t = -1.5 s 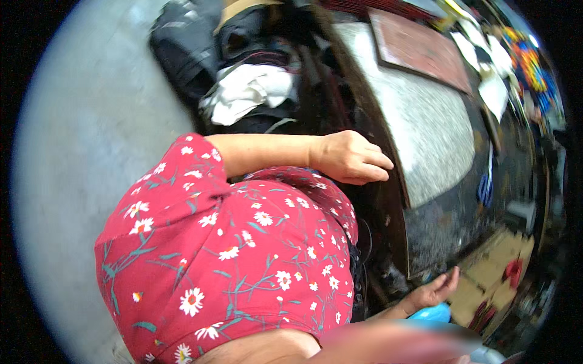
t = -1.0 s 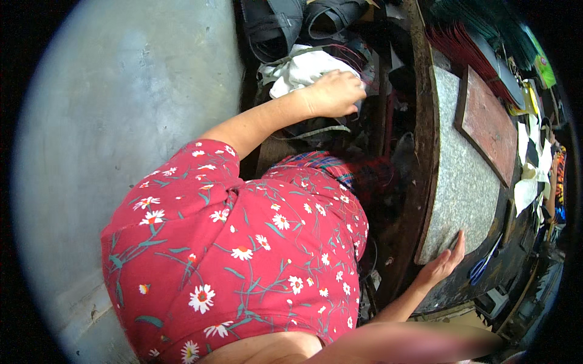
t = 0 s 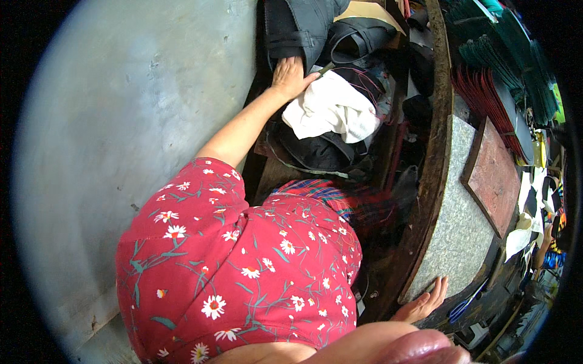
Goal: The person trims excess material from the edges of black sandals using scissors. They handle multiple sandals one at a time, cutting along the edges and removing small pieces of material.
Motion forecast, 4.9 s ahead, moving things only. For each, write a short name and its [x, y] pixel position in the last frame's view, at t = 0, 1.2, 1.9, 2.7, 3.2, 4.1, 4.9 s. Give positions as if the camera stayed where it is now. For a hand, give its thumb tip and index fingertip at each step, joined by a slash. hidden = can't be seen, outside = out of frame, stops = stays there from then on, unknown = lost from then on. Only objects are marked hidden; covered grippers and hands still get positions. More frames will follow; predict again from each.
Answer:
blue-handled scissors: [465, 304] [465, 304] [464, 290] [458, 304] [459, 323] [452, 325] [446, 328]
stack of black shoe uppers: [296, 32] [430, 116] [496, 266] [480, 253] [480, 253] [480, 253] [480, 276]
left hand: [319, 76]/[298, 61] [380, 146]/[390, 115] [430, 297]/[466, 263] [357, 146]/[353, 146] [285, 61]/[264, 37] [347, 63]/[346, 46] [419, 291]/[471, 252]
right hand: [429, 293]/[440, 278] [433, 280]/[444, 271] [457, 293]/[465, 296] [451, 305]/[454, 311] [449, 323]/[451, 323] [444, 319]/[446, 313] [436, 322]/[442, 322]

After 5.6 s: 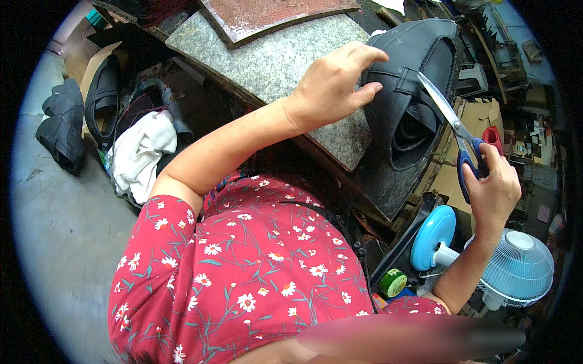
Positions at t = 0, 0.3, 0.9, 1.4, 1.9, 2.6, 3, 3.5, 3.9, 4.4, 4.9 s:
blue-handled scissors: [460, 132] [457, 132] [483, 136] [449, 147] [443, 143] [460, 165] [446, 182] [420, 168] [414, 136] [424, 158] [419, 145]
stack of black shoe uppers: [412, 100] [415, 106] [415, 106] [415, 106] [415, 106] [417, 111] [399, 102] stops
black shoe upper with red and white lining: [412, 64] [418, 66] [418, 66] [418, 66] [418, 66] [416, 70] [379, 73] stops
left hand: [379, 89]/[385, 66] [387, 84]/[388, 77] [373, 70]/[361, 66] [400, 82]/[397, 74] [379, 66]/[377, 62] [393, 111]/[399, 61] [370, 73]/[406, 45] [420, 81]/[425, 76] [430, 72]/[427, 63] [434, 84]/[435, 74] [432, 75]/[431, 68]
right hand: [468, 162]/[482, 146] [476, 163]/[488, 143] [484, 164]/[498, 150] [448, 175]/[465, 161] [446, 170]/[466, 154] [461, 190]/[474, 177] [434, 194]/[445, 189] [414, 186]/[426, 180] [403, 153]/[421, 148] [410, 171]/[416, 171] [406, 165]/[421, 161]

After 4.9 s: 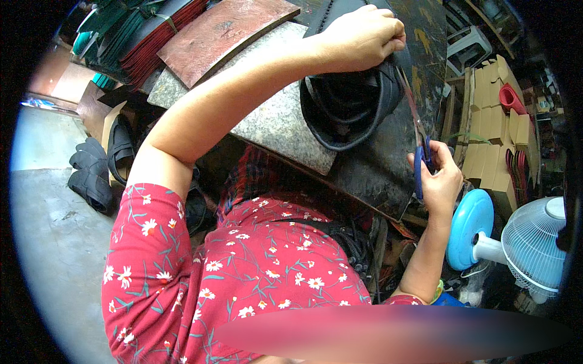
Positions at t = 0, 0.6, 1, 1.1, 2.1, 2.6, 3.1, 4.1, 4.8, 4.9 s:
blue-handled scissors: [418, 129] [435, 128] [428, 105] [431, 103] [380, 79] [354, 140] [331, 128] [356, 96] [359, 124] [361, 126]
stack of black shoe uppers: [351, 91] [351, 91] [382, 74] [385, 72] [377, 50] stops
black shoe upper with red and white lining: [387, 80] [387, 80] [366, 29] [369, 25] [245, 97] [271, 103] [272, 102] [258, 107] [282, 159] [284, 159]
left hand: [401, 47]/[398, 40] outside [374, 135]/[369, 50] [371, 128]/[382, 59] [207, 99]/[186, 65] [266, 124]/[270, 122] [257, 112]/[253, 112] [193, 67]/[221, 48] [281, 117]/[291, 107] [280, 111]/[285, 102]
right hand: [409, 154]/[426, 146] [427, 144]/[429, 147] [416, 116]/[415, 113] [419, 113]/[417, 109] [372, 100]/[372, 90] [384, 161]/[384, 139] [356, 148]/[359, 127] [384, 128]/[384, 100] [376, 145]/[381, 130] [382, 149]/[386, 131]

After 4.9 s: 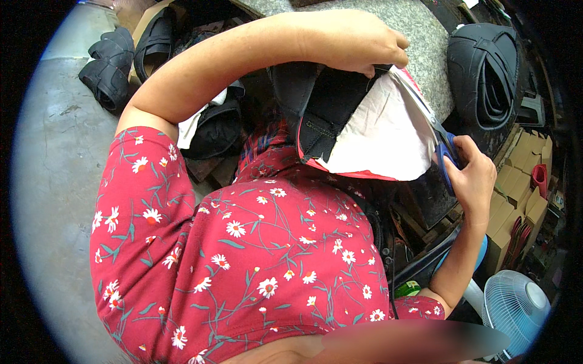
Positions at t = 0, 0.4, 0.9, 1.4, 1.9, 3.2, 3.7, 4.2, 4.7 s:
blue-handled scissors: [435, 126] [436, 126] [423, 114] [419, 112] [535, 159] [520, 119] [524, 104] [525, 104] [528, 117]
black shoe upper with red and white lining: [355, 118] [356, 115] [357, 109] [353, 97] [420, 48] outside stops
left hand: [374, 69]/[383, 64] [382, 55]/[388, 53] [386, 52]/[392, 48] [401, 9]/[400, 4] [341, 51]/[356, 23] [471, 127]/[488, 102] [476, 60]/[475, 58] [469, 64]/[466, 56] [472, 65]/[468, 61]
right hand: [444, 157]/[454, 143] [446, 161]/[457, 140] [434, 146]/[448, 130] [431, 140]/[444, 127] [527, 176]/[515, 147] [525, 147]/[536, 144] [541, 138]/[552, 127] [543, 135]/[552, 123] [541, 150]/[553, 138]

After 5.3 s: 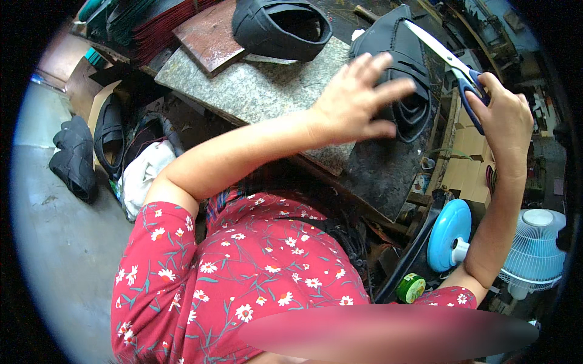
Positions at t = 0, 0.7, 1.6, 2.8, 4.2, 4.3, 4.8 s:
blue-handled scissors: [458, 68] [479, 136] [395, 187] [381, 202] [377, 199] [380, 198] [382, 211]
stack of black shoe uppers: [398, 71] [393, 61] hidden [414, 79] stops
black shoe upper with red and white lining: [392, 45] [396, 49] [329, 166] [313, 166] stops
left hand: [388, 125]/[405, 90] [385, 112]/[390, 103] [335, 177]/[338, 157] [358, 138]/[354, 131] [349, 114]/[355, 108] stops
right hand: [470, 91]/[482, 82] [476, 151]/[479, 142] [396, 196]/[398, 189] [379, 223]/[392, 205] [383, 219]/[391, 207] [379, 222]/[388, 208] [378, 234]/[389, 216]

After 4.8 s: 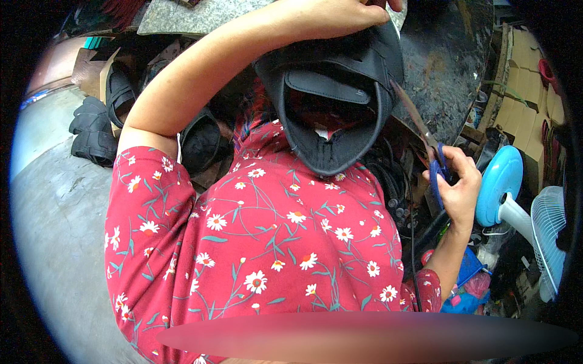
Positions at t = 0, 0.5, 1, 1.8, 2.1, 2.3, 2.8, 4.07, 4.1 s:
blue-handled scissors: [431, 143] [432, 144] [457, 27] [438, 102] [455, 111] [470, 99] [464, 79] [476, 78] [473, 76]
black shoe upper with red and white lining: [330, 77] [324, 51] [388, 52] [386, 38] [392, 50] [395, 52] [394, 48] stops
left hand: [380, 14]/[387, 6] [273, 159]/[324, 75] [342, 100]/[345, 73] outside [408, 31]/[432, 28] [407, 28]/[412, 28] [405, 22]/[413, 20] [423, 14]/[442, 16] [425, 14]/[446, 18]
right hand: [426, 171]/[439, 151] [427, 162]/[433, 151] [459, 41]/[464, 43] [447, 127]/[458, 115] [468, 145]/[482, 125] [483, 135]/[498, 118] [479, 115]/[494, 107] [497, 111]/[514, 105] [496, 110]/[513, 103]

